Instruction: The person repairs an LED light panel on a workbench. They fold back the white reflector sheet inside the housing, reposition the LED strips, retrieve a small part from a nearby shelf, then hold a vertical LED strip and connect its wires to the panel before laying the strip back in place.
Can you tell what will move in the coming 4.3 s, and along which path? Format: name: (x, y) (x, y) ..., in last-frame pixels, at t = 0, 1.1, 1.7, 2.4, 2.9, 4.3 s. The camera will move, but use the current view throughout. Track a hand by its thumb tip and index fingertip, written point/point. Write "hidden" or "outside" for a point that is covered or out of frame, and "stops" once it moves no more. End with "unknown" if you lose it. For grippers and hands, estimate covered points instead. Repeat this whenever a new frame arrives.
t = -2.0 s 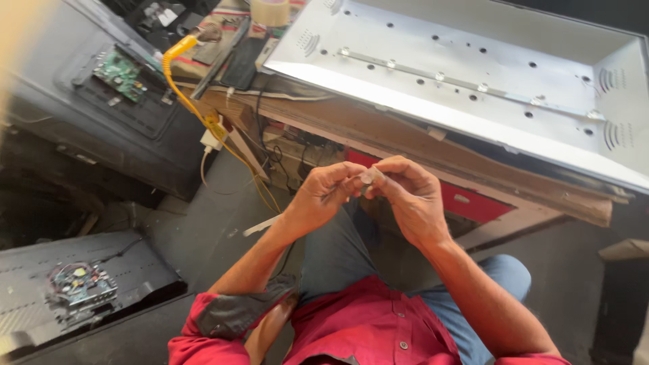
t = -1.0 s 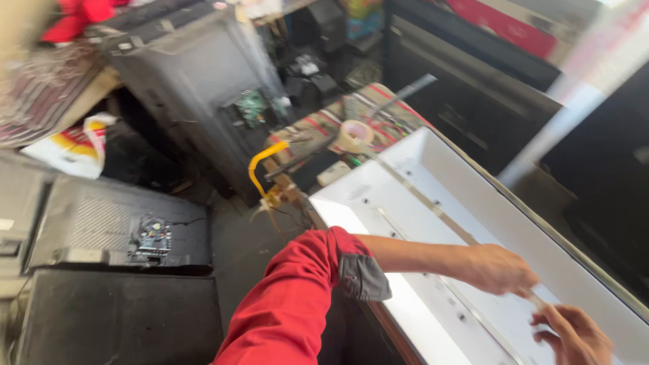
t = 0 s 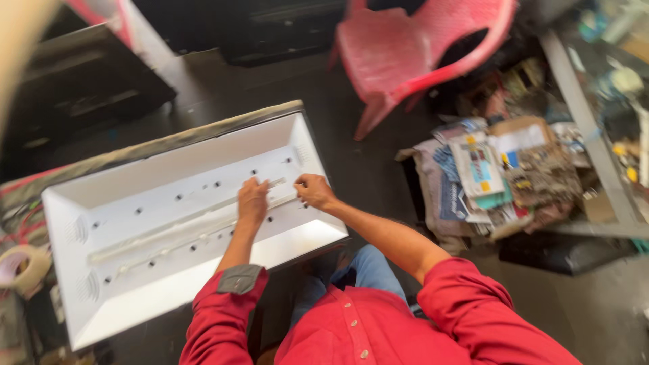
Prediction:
left hand: (269, 181)/(271, 180) outside outside outside outside outside
right hand: (286, 179)/(286, 181) outside outside outside outside outside

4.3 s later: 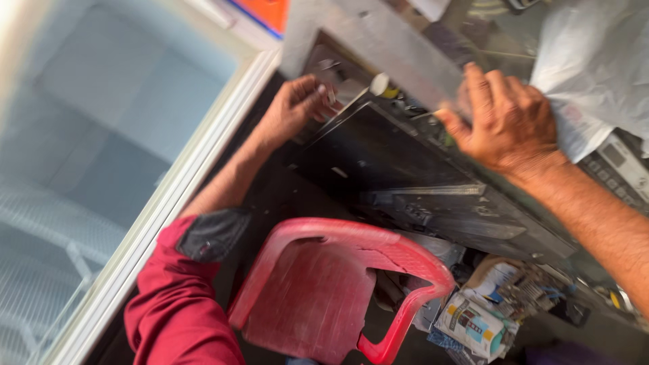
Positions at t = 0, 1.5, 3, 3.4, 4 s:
left hand: (323, 90)/(332, 95) outside outside outside outside
right hand: (442, 114)/(473, 69) outside outside unknown

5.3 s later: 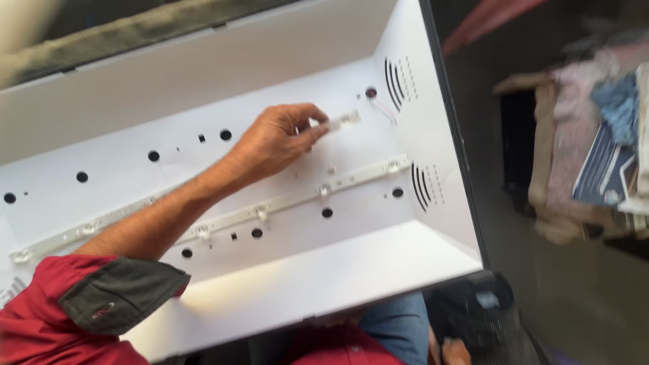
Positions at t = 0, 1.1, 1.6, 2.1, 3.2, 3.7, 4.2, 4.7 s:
long white LED strip: (162, 196) (166, 346) (166, 346) (166, 346) (155, 189) (163, 185) (164, 180) (162, 174)
left hand: (322, 131)/(321, 127) (172, 117)/(160, 114) unknown
right hand: (444, 308)/(446, 323) outside outside (315, 309)/(300, 310) (354, 115)/(346, 103) (355, 117)/(348, 111) (350, 115)/(345, 110) (352, 109)/(350, 102)

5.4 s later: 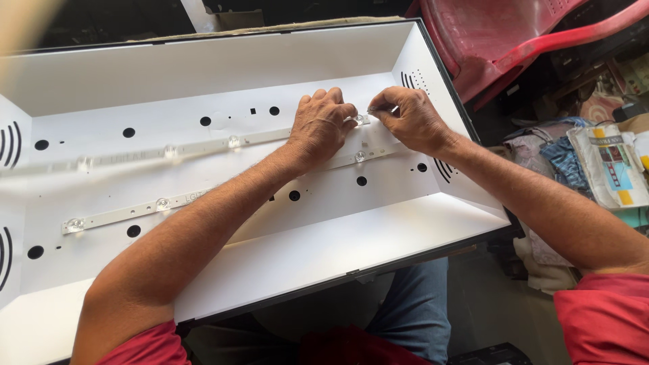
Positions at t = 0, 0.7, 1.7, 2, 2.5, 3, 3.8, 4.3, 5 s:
long white LED strip: (193, 148) (217, 105) (194, 75) (196, 81) (199, 84) (203, 87) (215, 98) (172, 69) (168, 65)
small metal blade: (383, 112) (384, 118) (314, 129) (305, 129) (297, 135) (301, 127) (306, 114) (309, 120) (301, 121)
left hand: (355, 124)/(355, 118) (349, 113)/(360, 119) (281, 123)/(277, 121) (285, 130)/(271, 133) (285, 138)/(277, 135) (284, 138)/(276, 138) (281, 134)/(273, 134) (276, 127)/(270, 127) (280, 133)/(271, 132)
right hand: (375, 111)/(371, 108) (385, 119)/(383, 113) (312, 134)/(306, 132) (304, 133)/(300, 133) (299, 133)/(296, 134) (299, 135)/(296, 133) (299, 114)/(291, 113) (290, 125)/(290, 124) (291, 125)/(287, 123)

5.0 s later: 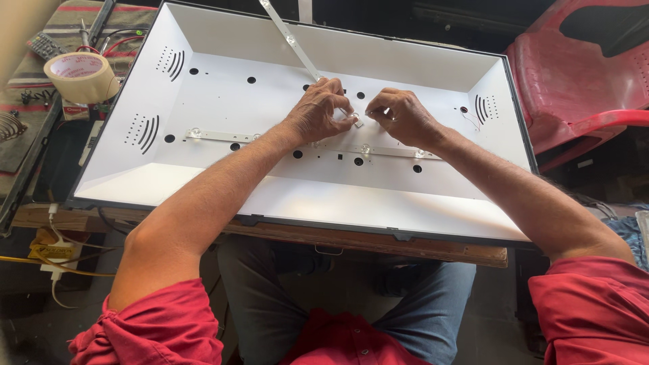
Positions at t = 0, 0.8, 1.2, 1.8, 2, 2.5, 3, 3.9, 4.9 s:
small metal blade: (377, 114) hidden hidden hidden hidden hidden hidden hidden (390, 106)
right hand: (368, 114)/(365, 112) (366, 117)/(361, 118) (366, 117)/(362, 118) (367, 116)/(363, 117) (368, 121)/(366, 122) (368, 120)/(365, 121) (369, 119)/(366, 120) (369, 120)/(366, 119) (384, 108)/(382, 100)

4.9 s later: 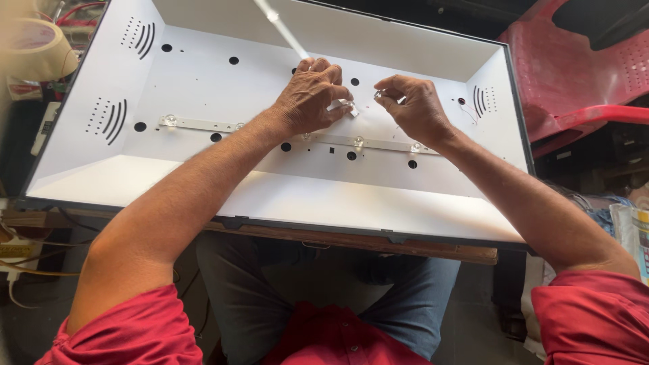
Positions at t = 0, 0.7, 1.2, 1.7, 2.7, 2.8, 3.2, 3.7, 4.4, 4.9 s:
long white LED strip: (276, 20) (230, 58) (233, 59) stops
small metal blade: (383, 95) (371, 107) (371, 108) (370, 110) (371, 109) (371, 110) (371, 109) (372, 110) (368, 110) (373, 111)
right hand: (376, 97)/(375, 88) (369, 106)/(364, 103) (369, 109)/(366, 107) (369, 109)/(368, 107) (372, 110)/(369, 106) (370, 112)/(368, 107) (371, 108)/(371, 105) (369, 111)/(365, 108) (369, 107)/(363, 108) (373, 112)/(369, 108)

